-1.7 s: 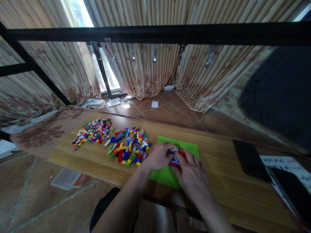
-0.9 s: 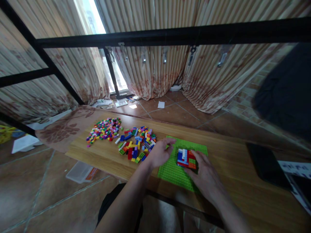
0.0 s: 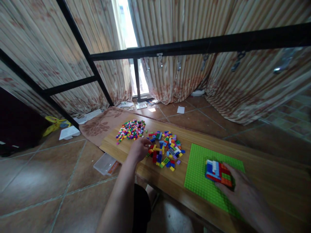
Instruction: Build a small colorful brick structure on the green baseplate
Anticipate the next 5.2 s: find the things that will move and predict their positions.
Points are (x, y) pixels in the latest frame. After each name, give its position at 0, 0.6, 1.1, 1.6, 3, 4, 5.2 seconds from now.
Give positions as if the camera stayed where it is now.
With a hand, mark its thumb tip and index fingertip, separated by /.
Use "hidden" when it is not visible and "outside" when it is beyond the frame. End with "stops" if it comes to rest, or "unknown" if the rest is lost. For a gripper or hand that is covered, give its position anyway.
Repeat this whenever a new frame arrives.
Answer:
small yellow brick: hidden hidden hidden (191, 157) (214, 169) hidden (214, 170)
left hand: (148, 146)/(152, 144) (160, 152)/(162, 149) (164, 152)/(165, 152) (195, 162)/(193, 159) (209, 167)/(213, 171) (213, 168)/(214, 171) (198, 158)/(201, 163)
right hand: (218, 179)/(223, 164) (219, 179)/(222, 164) (219, 179)/(222, 163) (218, 176)/(223, 160) (217, 172)/(213, 166) (223, 173)/(219, 164) (217, 171)/(217, 160)

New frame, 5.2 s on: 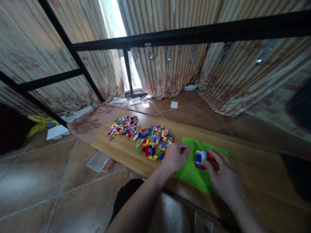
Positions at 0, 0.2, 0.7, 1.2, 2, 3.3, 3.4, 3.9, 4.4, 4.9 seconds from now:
long blue brick: hidden hidden hidden (168, 139) (195, 152) (204, 164) stops
left hand: (188, 149)/(191, 154) (178, 145)/(181, 148) (144, 136)/(144, 133) (169, 140)/(169, 137) (191, 150)/(197, 150) (200, 166)/(206, 161) (200, 166)/(205, 161) (202, 167)/(205, 160) (202, 167)/(205, 156) (199, 168)/(204, 154)
right hand: (205, 160)/(205, 150) (203, 162)/(203, 152) (203, 163)/(202, 153) (210, 159)/(211, 148) (221, 158)/(218, 151) (221, 162)/(216, 156) (220, 162)/(215, 157) (213, 162)/(213, 156) (207, 162)/(214, 155) (207, 162)/(214, 154)

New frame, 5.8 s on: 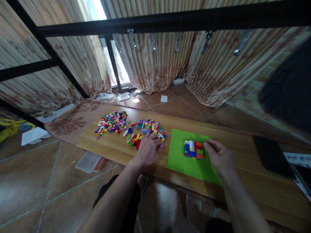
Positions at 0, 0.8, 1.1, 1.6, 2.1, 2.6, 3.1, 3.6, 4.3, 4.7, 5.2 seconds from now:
small lavender brick: (161, 146) (185, 151) (186, 150) (188, 152) (188, 152) (189, 152) hidden hidden (184, 154) stops
left hand: (161, 147)/(163, 147) (186, 155)/(188, 153) (187, 155)/(190, 152) (188, 153)/(193, 153) (188, 151)/(193, 153) (187, 152)/(192, 151) (187, 152)/(191, 152) (187, 152)/(192, 153) (183, 150)/(189, 149) (172, 140)/(176, 140) (135, 126)/(137, 123)
right hand: (204, 143)/(205, 141) (207, 144)/(205, 141) (205, 144)/(204, 141) (203, 145)/(201, 142) (197, 148)/(199, 142) (195, 150)/(199, 142) (195, 150)/(200, 142) (195, 150)/(199, 143) (195, 151)/(199, 144) (203, 145)/(203, 142) (199, 148)/(200, 144)

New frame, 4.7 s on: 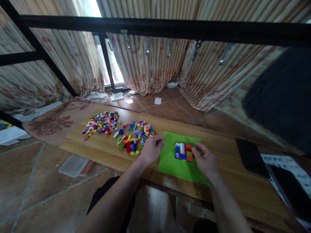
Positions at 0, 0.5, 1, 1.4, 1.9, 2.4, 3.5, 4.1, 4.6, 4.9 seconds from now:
lime green brick: (121, 145) hidden hidden hidden hidden hidden hidden hidden (141, 131) (170, 143)
left hand: (163, 142)/(167, 143) (126, 128)/(129, 125) (124, 139)/(127, 135) (124, 141)/(125, 138) (127, 136)/(127, 138) (129, 135)/(130, 136) (120, 137)/(120, 137) (122, 137)/(124, 138) (140, 132)/(141, 131) (168, 145)/(170, 144)
right hand: (193, 148)/(193, 144) (189, 151)/(190, 146) (185, 151)/(187, 147) (184, 151)/(186, 147) (184, 151)/(185, 146) (184, 151)/(185, 145) (184, 152)/(186, 148) (184, 150)/(185, 146) stops

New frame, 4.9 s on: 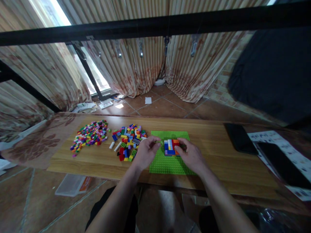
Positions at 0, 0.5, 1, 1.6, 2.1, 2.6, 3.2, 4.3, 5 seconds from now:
lime green brick: (160, 142) (165, 144) (166, 145) (165, 145) (166, 146) (166, 144) hidden hidden (166, 145)
left hand: (159, 144)/(161, 143) (164, 145)/(170, 145) (167, 147)/(170, 147) (167, 145)/(169, 144) (164, 145)/(167, 144) (165, 144)/(169, 144) (168, 146)/(170, 148) (168, 146)/(167, 145) (167, 147)/(166, 145)

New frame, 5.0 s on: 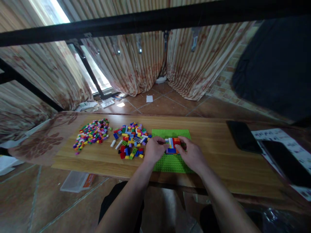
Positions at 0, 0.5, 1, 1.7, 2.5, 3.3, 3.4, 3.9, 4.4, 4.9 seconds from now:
lime green brick: (166, 143) (167, 145) (165, 146) (167, 145) hidden hidden hidden hidden (168, 146) (171, 150)
left hand: (168, 145)/(166, 143) (168, 147)/(168, 145) (162, 145)/(167, 144) (167, 144)/(167, 144) (166, 146)/(168, 146) (167, 145)/(168, 145) (167, 145)/(168, 145) (167, 145)/(168, 146) (135, 131)/(137, 134) (136, 141)/(137, 142)
right hand: (177, 145)/(177, 138) (178, 145)/(179, 140) (177, 145)/(178, 139) (177, 145)/(178, 139) (175, 143)/(177, 139) (171, 144)/(177, 137) (171, 144)/(177, 137) (171, 143)/(177, 137) (166, 150)/(174, 134) (170, 153)/(171, 133)

